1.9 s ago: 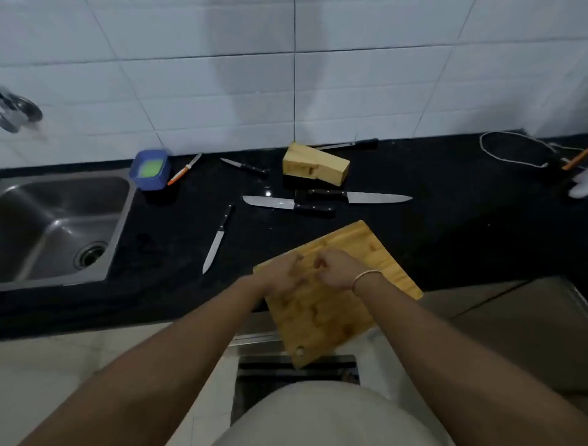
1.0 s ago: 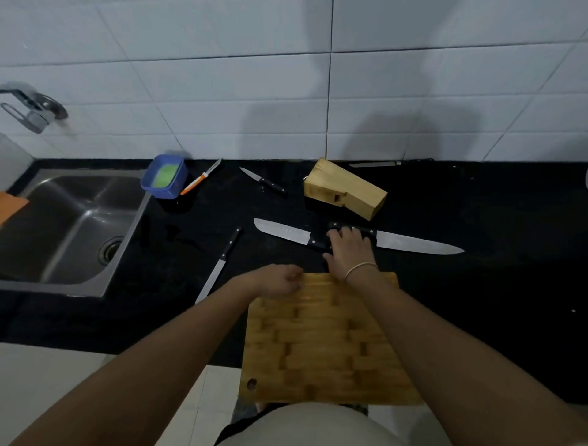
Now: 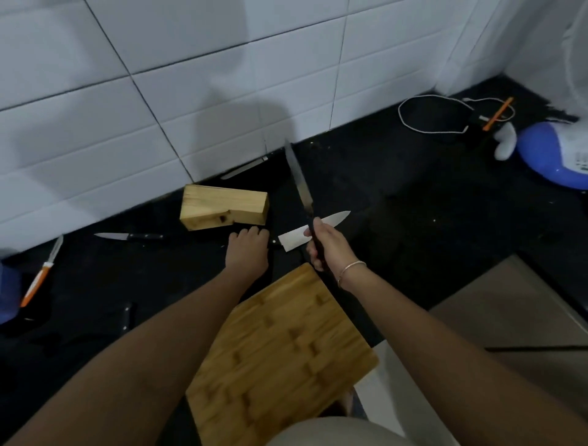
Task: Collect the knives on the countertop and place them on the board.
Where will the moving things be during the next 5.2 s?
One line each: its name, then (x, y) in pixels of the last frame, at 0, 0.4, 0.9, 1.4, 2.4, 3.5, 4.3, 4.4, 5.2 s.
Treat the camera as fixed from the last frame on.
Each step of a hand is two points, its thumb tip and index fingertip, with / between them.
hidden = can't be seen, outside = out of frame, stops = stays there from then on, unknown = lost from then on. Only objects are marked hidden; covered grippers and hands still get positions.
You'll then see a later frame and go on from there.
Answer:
large pointed chef's knife: (290, 240) (279, 267) (214, 364) (224, 381) (221, 370) stops
broad santoku knife: (307, 202) (293, 204) (220, 302) (245, 355) stops
black-handled utility knife: (127, 319) (127, 319) (127, 319) (127, 319) (129, 352) (200, 233) (203, 225) (205, 220) (73, 214)
small black-handled paring knife: (130, 236) (130, 236) (130, 236) (130, 236) (124, 237) (257, 169) (274, 176) (280, 173) (216, 209)
narrow serrated bread knife: (259, 162) (259, 162) (259, 162) (259, 162) (259, 162) (259, 162) (276, 170) (282, 170) (210, 205)
wooden knife block: (224, 207) (224, 207) (224, 207) (224, 207) (224, 207) (224, 207) (226, 204) (221, 201) (134, 206)
left hand: (265, 249)/(264, 238) (268, 288)/(260, 282) (219, 393)/(207, 406) (236, 411)/(225, 431) (106, 319)/(101, 312) (232, 205)/(219, 183) (243, 207)/(230, 190) (266, 210)/(255, 187) (109, 198)/(102, 176)
right hand: (314, 218)/(306, 236) (267, 233)/(273, 242) (219, 341)/(240, 349) (240, 403)/(272, 399) (143, 249)/(133, 237) (268, 176)/(262, 169) (288, 183)/(288, 175) (290, 183)/(292, 177) (210, 202)/(209, 218)

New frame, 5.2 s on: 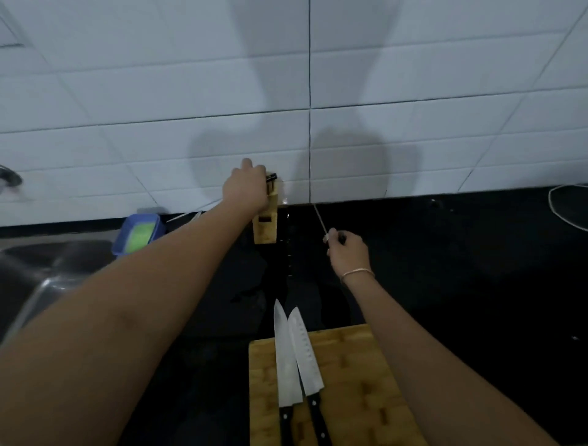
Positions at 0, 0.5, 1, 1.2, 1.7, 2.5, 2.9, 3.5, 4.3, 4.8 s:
black-handled utility knife: (221, 200) (246, 261) (295, 353) (336, 346) (351, 365) (351, 351) stops
small black-handled paring knife: (329, 235) (336, 298) (358, 356) (377, 365) (370, 381) (368, 367) stops
narrow serrated bread knife: (325, 230) (326, 308) (333, 378) stops
small orange-handled knife: (180, 234) (180, 234) (180, 234) (180, 234) (180, 234) (180, 234) (180, 233) (195, 234) (175, 276) (192, 271)
wooden knife block: (266, 210) (258, 209) (258, 209) (258, 209) (258, 209) (258, 209) (258, 209) (252, 210) (164, 216) (170, 210)
left hand: (255, 198)/(256, 180) (304, 242)/(292, 234) (338, 389)/(348, 385) (356, 421)/(374, 407) (363, 443)/(375, 422) (222, 335)/(219, 315) (173, 260)/(173, 243) (186, 255)/(181, 241) (167, 288)/(157, 274) (188, 286)/(175, 270)
right hand: (332, 229)/(324, 242) (318, 310)/(329, 323) (357, 365)/(357, 377) (379, 380)/(380, 387) (373, 393)/(382, 393) (264, 343)/(271, 339) (225, 279)/(221, 271) (244, 213)/(243, 176) (144, 214)/(143, 176) (154, 214)/(171, 197)

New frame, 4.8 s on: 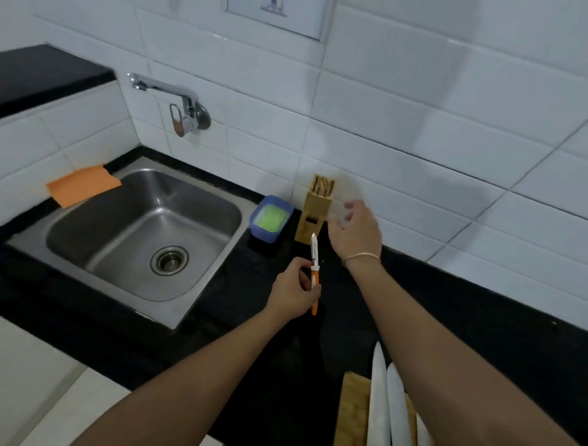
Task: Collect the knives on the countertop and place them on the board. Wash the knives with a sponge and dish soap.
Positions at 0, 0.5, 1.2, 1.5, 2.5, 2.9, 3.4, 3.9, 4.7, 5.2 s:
wooden cutting board: (379, 421) (379, 421) (385, 445) (391, 442) (310, 373) (233, 323) (233, 309) stops
large pointed chef's knife: (379, 405) (379, 405) (379, 405) (379, 405) (379, 405) (379, 405) (379, 405) (192, 285) (181, 237) (191, 207)
small orange-handled knife: (315, 273) (454, 407) outside outside (361, 388) (265, 325) (254, 320) (264, 307) stops
left hand: (319, 288)/(314, 268) (428, 394)/(418, 370) outside/(299, 426) (367, 443)/outside (233, 339)/(233, 357) (155, 269)/(163, 290) (158, 275)/(155, 277) (174, 302)/(165, 302) (131, 213)/(112, 212) (160, 101)/(167, 103)
right hand: (331, 214)/(345, 205) (446, 405)/(456, 408) outside outside (365, 386)/(367, 389) (262, 321)/(267, 322) (250, 319)/(257, 317) (232, 285)/(240, 276) (130, 218)/(138, 215) (143, 175)/(150, 172)

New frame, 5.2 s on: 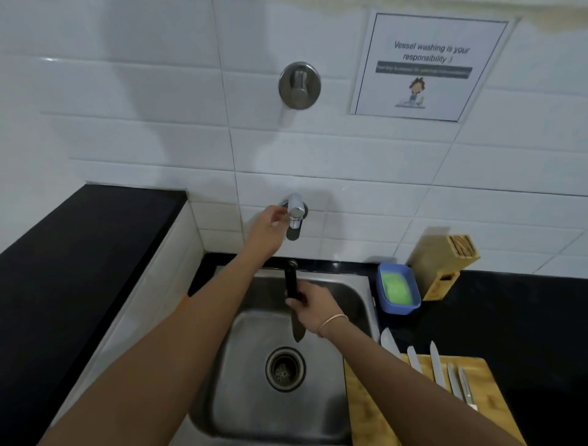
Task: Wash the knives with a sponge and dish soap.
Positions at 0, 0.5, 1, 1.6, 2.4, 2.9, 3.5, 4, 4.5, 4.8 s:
large pointed chef's knife: (295, 302) (293, 297) (290, 299) (290, 299) (293, 298) (292, 297) (291, 290) (286, 265) (305, 280) (309, 282)
left hand: (287, 215)/(288, 213) (290, 216)/(291, 217) (288, 213)/(287, 219) (282, 219)/(285, 220) (282, 219)/(283, 227) (283, 218)/(285, 226) (303, 249)/(306, 250) (315, 256)/(310, 253) (332, 271)/(331, 266) (339, 274)/(332, 270)
right hand: (287, 300)/(286, 292) (284, 293)/(285, 286) (281, 291)/(282, 287) (282, 293)/(282, 290) (286, 290)/(286, 287) (284, 290)/(283, 286) (292, 285)/(291, 287) (401, 269)/(398, 268) (394, 291)/(403, 285) (392, 287)/(402, 287)

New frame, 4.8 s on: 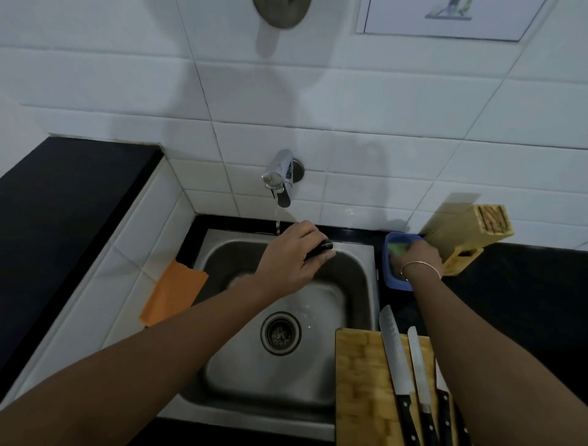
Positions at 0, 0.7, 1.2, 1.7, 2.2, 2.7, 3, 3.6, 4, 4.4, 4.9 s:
large pointed chef's knife: (296, 257) (330, 241) (322, 250) (319, 254) (307, 266) (285, 273) (270, 281) (297, 319) (312, 314) (301, 289) (305, 303)
green sponge: (398, 252) (428, 247) (420, 245) (412, 243) (412, 253) (324, 277) (271, 310) (277, 342) (286, 351) (313, 321) (360, 300)
left hand: (331, 250)/(324, 245) (358, 221)/(348, 219) (351, 234)/(341, 230) (349, 232)/(338, 228) (322, 235)/(306, 237) (235, 236)/(234, 248) (212, 258)/(211, 269) (271, 325)/(271, 325) (309, 329)/(290, 350) (297, 315)/(281, 331) (303, 336)/(288, 353)
right hand: (399, 260)/(410, 260) (415, 231)/(410, 231) (425, 215)/(404, 225) (417, 219)/(413, 231) (402, 229)/(400, 235) (316, 247)/(316, 231) (288, 283)/(282, 259) (318, 319)/(303, 294) (312, 318)/(305, 280) (320, 269)/(310, 248) (337, 264)/(334, 257)

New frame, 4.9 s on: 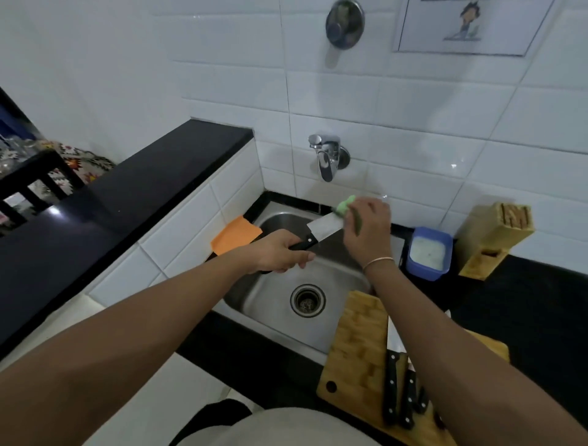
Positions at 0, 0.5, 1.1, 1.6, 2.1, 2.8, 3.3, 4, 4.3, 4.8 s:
large pointed chef's knife: (320, 232) (308, 236) (308, 222) (308, 219) (303, 220) (306, 223) (308, 210) (309, 212) (308, 212) (316, 210)
green sponge: (347, 208) (352, 218) (329, 208) (298, 211) (397, 192) (314, 205) (299, 210) (360, 191) (320, 201) (320, 207)
left hand: (314, 255)/(300, 264) (297, 260)/(285, 267) (297, 245)/(284, 252) (293, 240)/(280, 246) (289, 228)/(279, 246) (290, 231)/(283, 229) (286, 224)/(279, 222) (285, 219)/(283, 216) (286, 219)/(282, 216) (297, 221)/(293, 231)
right hand: (352, 215)/(352, 210) (354, 227)/(353, 222) (331, 219)/(332, 215) (305, 222)/(304, 219) (401, 188)/(401, 188) (317, 211)/(317, 209) (306, 222)/(304, 219) (363, 201)/(364, 196) (325, 214)/(325, 210) (322, 217)/(322, 213)

